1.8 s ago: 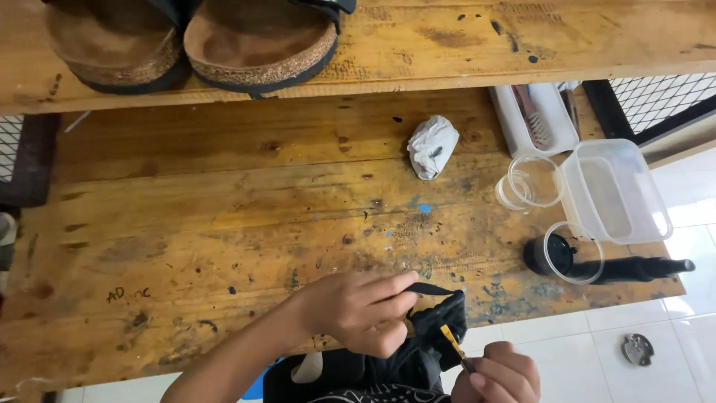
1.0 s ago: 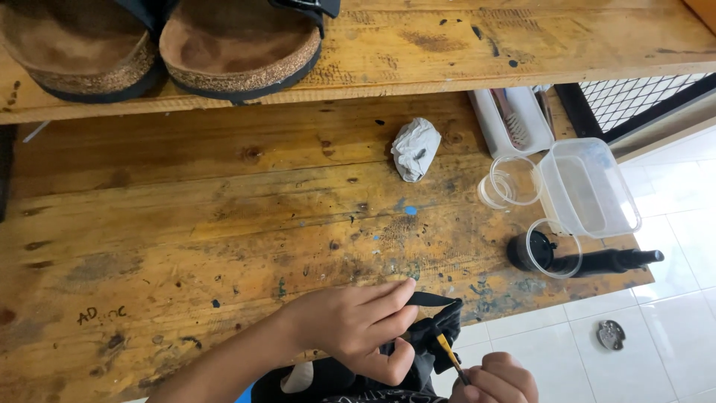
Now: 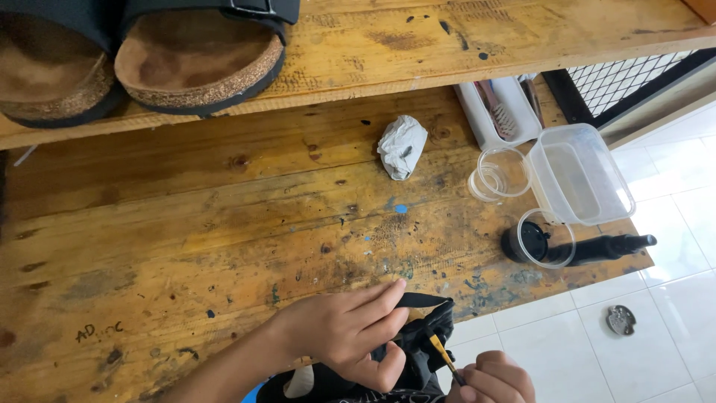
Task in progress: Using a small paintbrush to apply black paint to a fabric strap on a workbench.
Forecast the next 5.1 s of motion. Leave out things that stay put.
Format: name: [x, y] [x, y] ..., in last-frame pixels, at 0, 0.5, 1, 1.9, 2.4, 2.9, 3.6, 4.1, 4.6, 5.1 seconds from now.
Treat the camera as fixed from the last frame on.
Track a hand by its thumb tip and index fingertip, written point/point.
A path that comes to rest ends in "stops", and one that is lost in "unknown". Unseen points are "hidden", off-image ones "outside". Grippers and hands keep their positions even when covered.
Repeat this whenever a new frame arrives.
small paintbrush with black handle: [455, 373] [523, 324] [588, 279] [572, 263] [592, 295] [433, 337] [425, 329] stops
black fabric piece with strap: [424, 335] [426, 332] [425, 320] [421, 309] [418, 309] [414, 302] stops
left hand: [398, 334]/[393, 348] [395, 329]/[388, 343] [367, 294]/[361, 303] [369, 296]/[370, 278] [366, 282]/[367, 282] [370, 286]/[374, 275] [364, 280]/[369, 283] stops
right hand: [455, 374]/[461, 379] [494, 364]/[495, 386] [578, 256]/[572, 258] [559, 245]/[557, 247] [581, 266]/[567, 266] [452, 367]/[439, 347] [440, 352]/[429, 335] [438, 360]/[426, 340] stops

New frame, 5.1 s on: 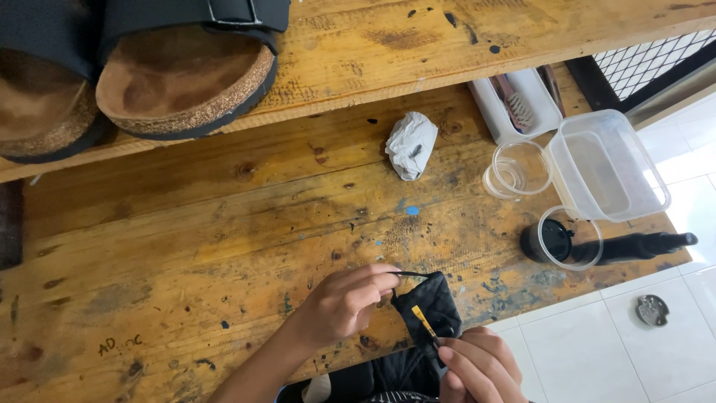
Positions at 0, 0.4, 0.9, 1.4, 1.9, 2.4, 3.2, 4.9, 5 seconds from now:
small paintbrush with black handle: [437, 341] [441, 341] [450, 339] [451, 340] [459, 331] [463, 333] [475, 370] [637, 368] [645, 325]
black fabric piece with strap: [428, 311] [429, 311] [428, 313] [428, 314] [427, 315] [428, 317] [432, 339] [438, 337] [445, 337]
left hand: [375, 288]/[380, 292] [373, 289]/[380, 294] [381, 291]/[381, 292] [377, 293]/[378, 296] [380, 291]/[365, 308] [375, 290]/[378, 301] [377, 331]/[360, 357] stops
right hand: [454, 372]/[442, 349] [457, 368]/[446, 346] [467, 362]/[454, 342] [468, 362]/[454, 345] [482, 351]/[463, 337] [486, 354]/[467, 337] [481, 367]/[486, 378] [585, 311]/[567, 320] [633, 294]/[609, 297]

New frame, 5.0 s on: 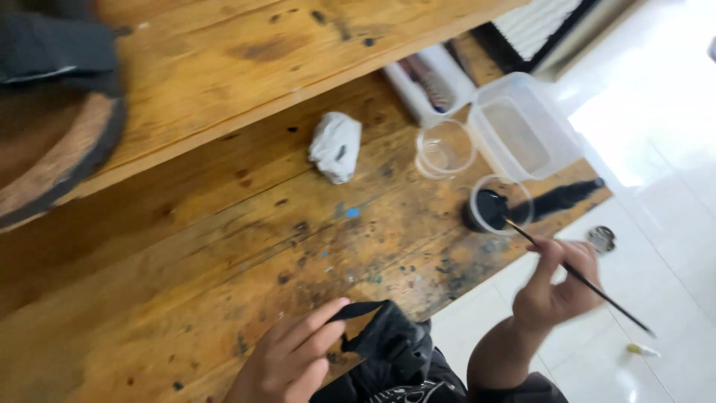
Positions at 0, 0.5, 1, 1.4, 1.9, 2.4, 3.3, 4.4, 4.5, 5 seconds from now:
small paintbrush with black handle: [573, 272] [535, 219] [534, 219] [487, 312] [424, 355] [421, 348] [429, 342] [423, 355] stops
left hand: [322, 355]/[309, 382] [314, 331]/[341, 299] [311, 331]/[342, 317] [316, 338]/[336, 326] [319, 346]/[341, 327] [318, 346]/[341, 325] [321, 345]/[333, 341] [320, 348]/[339, 331] [319, 350]/[341, 330] [321, 351]/[338, 336]
right hand: [558, 246]/[539, 253] [516, 202]/[512, 206] [518, 201]/[516, 206] [514, 315]/[516, 316] [428, 370]/[431, 366] [429, 360]/[431, 358] [435, 351]/[438, 351] [425, 364]/[430, 364] stops

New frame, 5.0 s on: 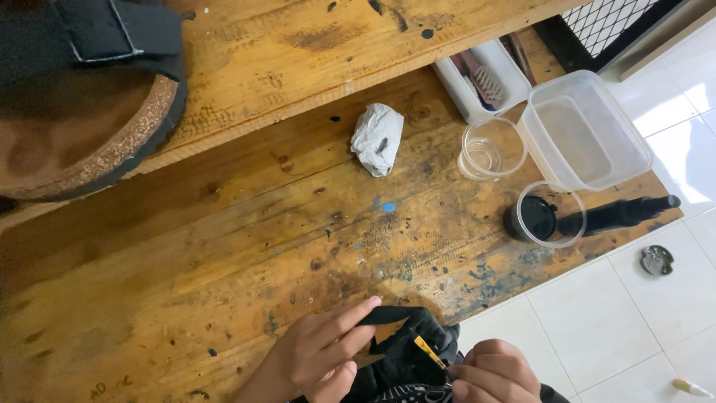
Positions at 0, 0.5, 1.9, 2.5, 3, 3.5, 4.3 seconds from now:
small paintbrush with black handle: [447, 369] [614, 265] [587, 330] [435, 358] [432, 355] [436, 357] [441, 357]
black fabric piece with strap: [414, 346] [419, 345] [415, 331] [406, 325] stops
left hand: [348, 349]/[365, 336] [351, 346]/[368, 319] [347, 325]/[353, 326] [354, 316]/[344, 326] [357, 316]/[339, 331] [357, 317]/[345, 328] [358, 318]/[338, 336]
right hand: [454, 382]/[456, 381] [598, 238]/[581, 244] [578, 302]/[555, 295] [445, 376]/[440, 363] [452, 386]/[437, 361] [451, 378]/[441, 360] [454, 379]/[445, 361]

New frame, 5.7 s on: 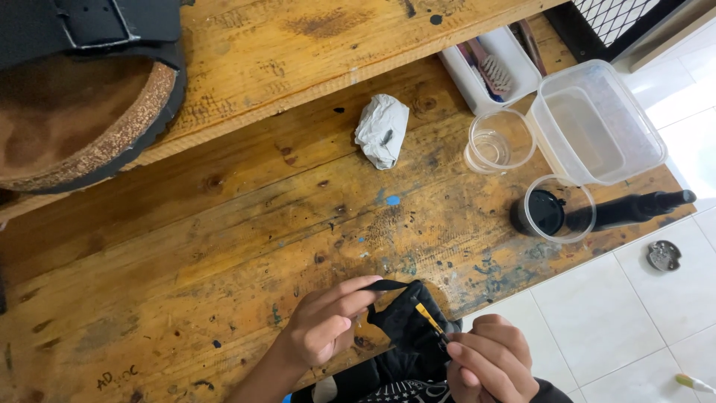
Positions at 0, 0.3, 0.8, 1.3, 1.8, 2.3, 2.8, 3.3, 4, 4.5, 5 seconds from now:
small paintbrush with black handle: [446, 339] [447, 338] [617, 311] [599, 246] [593, 237] [589, 334] [426, 339] [424, 336] [428, 334] [428, 331] [417, 338]
black fabric piece with strap: [409, 319] [409, 319] [417, 323] [418, 317] [411, 314] [416, 312] [407, 306] stops
left hand: [362, 312]/[332, 334] [362, 309]/[334, 333] [359, 296]/[332, 318] [352, 289]/[349, 284] [348, 287]/[364, 276] [352, 291]/[337, 288] [355, 292]/[341, 300] [353, 288]/[336, 309] stops
right hand: [470, 368]/[453, 344] [469, 367]/[454, 342] [614, 280]/[585, 276] [584, 219]/[572, 225] [575, 212]/[569, 217] [588, 315]/[564, 307] [438, 374]/[429, 346] [435, 365]/[427, 342] [439, 361]/[432, 340] [441, 359]/[432, 336] [432, 369]/[424, 345]

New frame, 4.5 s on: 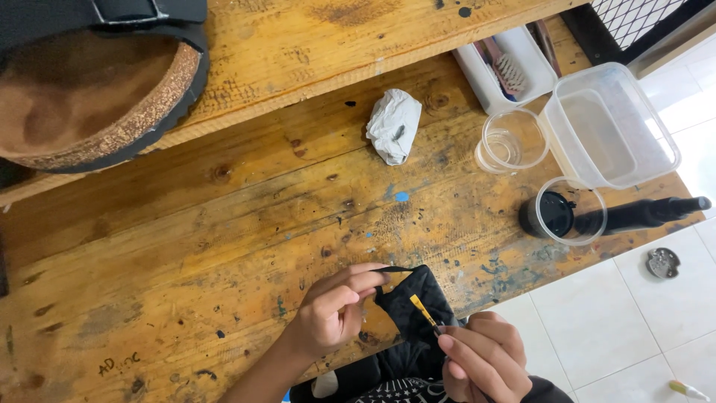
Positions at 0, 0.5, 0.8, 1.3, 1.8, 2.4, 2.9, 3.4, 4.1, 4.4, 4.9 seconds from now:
small paintbrush with black handle: [441, 332] [429, 339] [434, 339] [426, 341] [429, 346] [431, 340] [443, 337] [445, 330] [636, 306] [629, 260] [614, 235]
black fabric piece with strap: [417, 306] [417, 305] [417, 306] [417, 305] [416, 305] [416, 305] [415, 306] [414, 305] [421, 309] [417, 308] [402, 299]
left hand: [362, 286]/[345, 310] [364, 286]/[345, 310] [363, 286]/[347, 313] [363, 286]/[345, 312] [363, 286]/[344, 312] [361, 286]/[345, 312] [361, 288]/[344, 313] [360, 287]/[351, 298] [355, 281]/[337, 277] [360, 269]/[368, 265] [340, 252]/[364, 237]
right hand: [454, 361]/[444, 337] [444, 370]/[435, 346] [447, 371]/[438, 345] [440, 371]/[432, 347] [442, 374]/[431, 349] [446, 369]/[437, 345] [458, 361]/[447, 339] [458, 352]/[447, 330] [629, 275]/[599, 272] [620, 232]/[599, 238] [599, 210]/[586, 214]

